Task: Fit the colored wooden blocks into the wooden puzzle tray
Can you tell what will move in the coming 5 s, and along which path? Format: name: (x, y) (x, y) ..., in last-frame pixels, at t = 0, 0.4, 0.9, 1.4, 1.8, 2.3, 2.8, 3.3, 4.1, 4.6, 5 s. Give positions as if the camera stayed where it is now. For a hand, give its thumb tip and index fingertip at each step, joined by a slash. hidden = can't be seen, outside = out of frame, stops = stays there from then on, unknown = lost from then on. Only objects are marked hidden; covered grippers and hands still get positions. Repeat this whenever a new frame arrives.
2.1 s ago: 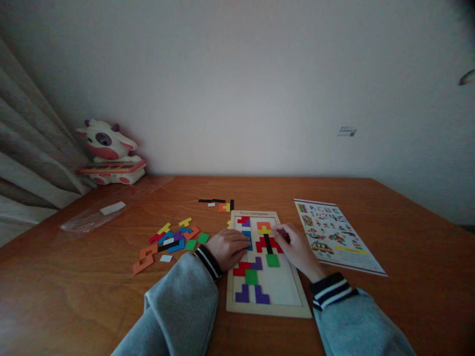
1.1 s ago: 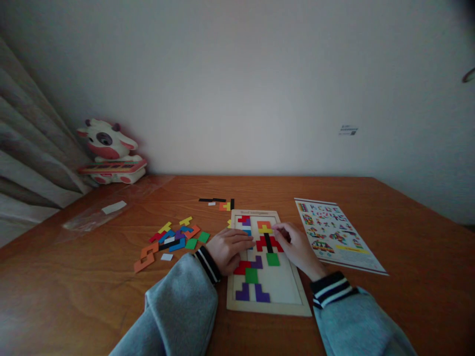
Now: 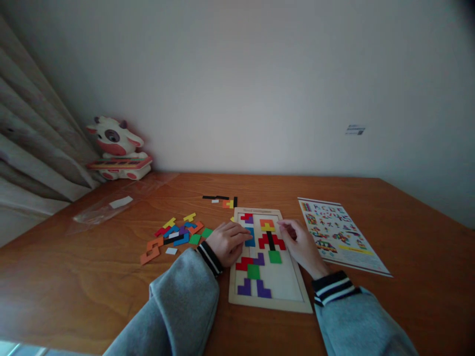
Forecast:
left hand: (241, 243)/(254, 239) (235, 242)/(243, 236) (235, 248)/(243, 243) (241, 261)/(250, 257) (256, 274)/(262, 249) (252, 249)/(261, 242) (258, 259)/(267, 247) (260, 259)/(268, 249) (261, 258)/(269, 245) (262, 252)/(269, 242) (261, 252)/(270, 241)
right hand: (282, 227)/(279, 225) (283, 234)/(277, 222) (282, 237)/(277, 227) (276, 242)/(266, 235) (278, 241)/(266, 232) (278, 240)/(267, 232) (275, 242)/(264, 234) (275, 243)/(265, 236) (276, 240)/(266, 232) (277, 238)/(267, 231) (277, 236)/(266, 229)

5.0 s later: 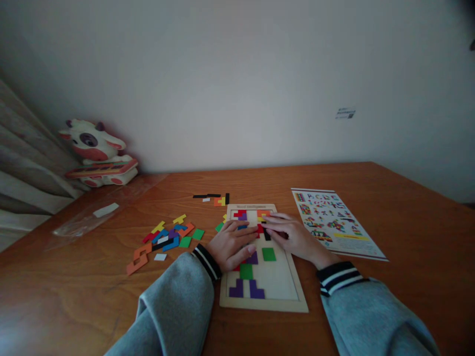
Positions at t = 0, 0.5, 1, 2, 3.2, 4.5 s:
green square block: (269, 254) (269, 254) (270, 252) hidden hidden (273, 243)
left hand: (254, 249)/(263, 237) (255, 250)/(262, 236) (252, 253)/(261, 243) (233, 284)/(244, 281) (236, 295)/(250, 281) (246, 312)/(253, 287)
right hand: (270, 231)/(259, 224) (270, 229)/(260, 223) (267, 249)/(262, 221) (255, 286)/(244, 269) (256, 298)/(247, 277) (260, 298)/(249, 278)

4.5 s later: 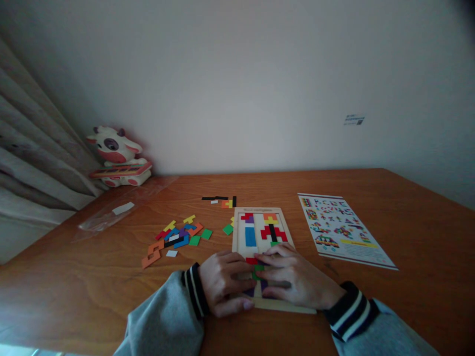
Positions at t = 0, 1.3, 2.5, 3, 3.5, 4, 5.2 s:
red, green and purple block cluster: (258, 273) (259, 272) (265, 272) (267, 273) (268, 274) (270, 275) (275, 274)
left hand: (251, 308)/(258, 286) (249, 332)/(265, 299) (251, 345)/(268, 293) (248, 310)/(260, 280) (250, 309)/(260, 280) (255, 302)/(266, 273) (262, 327)/(275, 297)
right hand: (265, 297)/(255, 277) (266, 295)/(256, 276) (273, 296)/(261, 276) (276, 296)/(264, 276) (278, 297)/(265, 278) (281, 295)/(266, 275) (287, 296)/(274, 277)

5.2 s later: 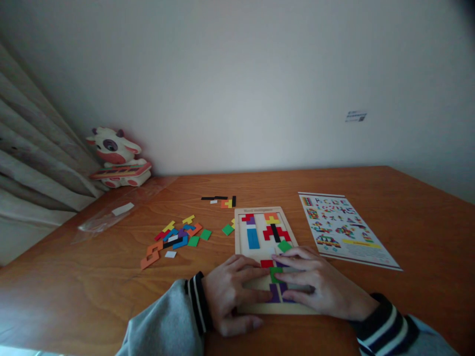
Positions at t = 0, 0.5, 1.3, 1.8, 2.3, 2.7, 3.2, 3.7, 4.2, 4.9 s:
left hand: (261, 330)/(274, 299) (262, 333)/(277, 299) (261, 331)/(276, 292) (260, 327)/(277, 286) (237, 258)/(247, 240) (200, 227)/(208, 218) (201, 243)/(199, 227) (231, 240)/(237, 226) (230, 230)/(236, 224) (229, 229)/(232, 226)
right hand: (287, 298)/(273, 278) (287, 296)/(273, 279) (289, 277)/(274, 256) (296, 261)/(284, 251) (299, 244)/(292, 238) (295, 233)/(290, 228) (299, 230)/(296, 224) (298, 227)/(295, 219) (292, 223)/(287, 218) (292, 222)/(286, 219)

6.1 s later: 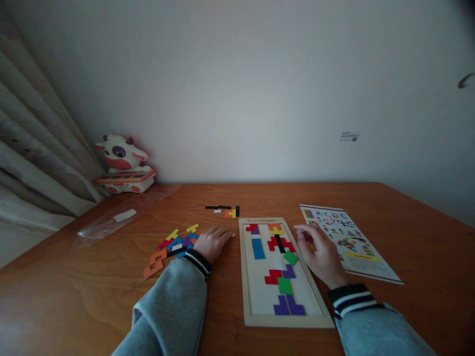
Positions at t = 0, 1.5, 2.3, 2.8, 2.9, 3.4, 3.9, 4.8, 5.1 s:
yellow T-shaped block: (233, 235) (259, 258) (261, 256) (260, 255) (259, 256) (252, 255) (257, 261) stops
left hand: (227, 237)/(232, 235) (247, 253)/(248, 247) (247, 259)/(257, 250) (248, 255)/(256, 246) (248, 256)/(258, 247) (248, 253)/(255, 252) (255, 265)/(258, 260) (256, 267)/(255, 265) (256, 269)/(254, 263)
right hand: (300, 235)/(296, 229) (263, 253)/(259, 248) (258, 258)/(262, 243) (260, 260)/(262, 237) (258, 261)/(261, 237) (258, 257)/(255, 256) (263, 264)/(260, 264) (265, 261)/(263, 247) (270, 251)/(266, 246)

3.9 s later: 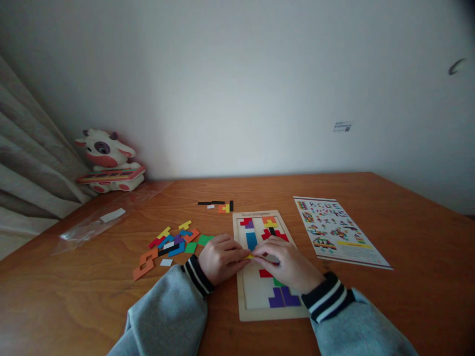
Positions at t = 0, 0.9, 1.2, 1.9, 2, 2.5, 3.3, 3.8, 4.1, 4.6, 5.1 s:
yellow T-shaped block: (185, 225) (185, 225) (185, 225) (185, 225) (185, 225) (185, 227) (189, 225) (261, 233) (263, 242) (258, 257) (261, 255)
left hand: (248, 260)/(251, 255) (249, 263)/(248, 260) (250, 264)/(248, 258) (203, 227)/(198, 220) (190, 227)/(183, 220) (188, 230)/(189, 225) (196, 222)/(196, 222) (259, 236)/(258, 236) (250, 241)/(251, 241) (252, 253)/(255, 249) (252, 250)/(254, 247)
right hand: (256, 259)/(254, 259) (258, 255)/(256, 242) (263, 245)/(259, 240) (264, 250)/(259, 248) (264, 249)/(259, 246) (271, 239)/(267, 234) (278, 231)/(275, 226) (266, 238)/(261, 234) (268, 241)/(264, 237) (265, 252)/(263, 248) (263, 256)/(262, 248)

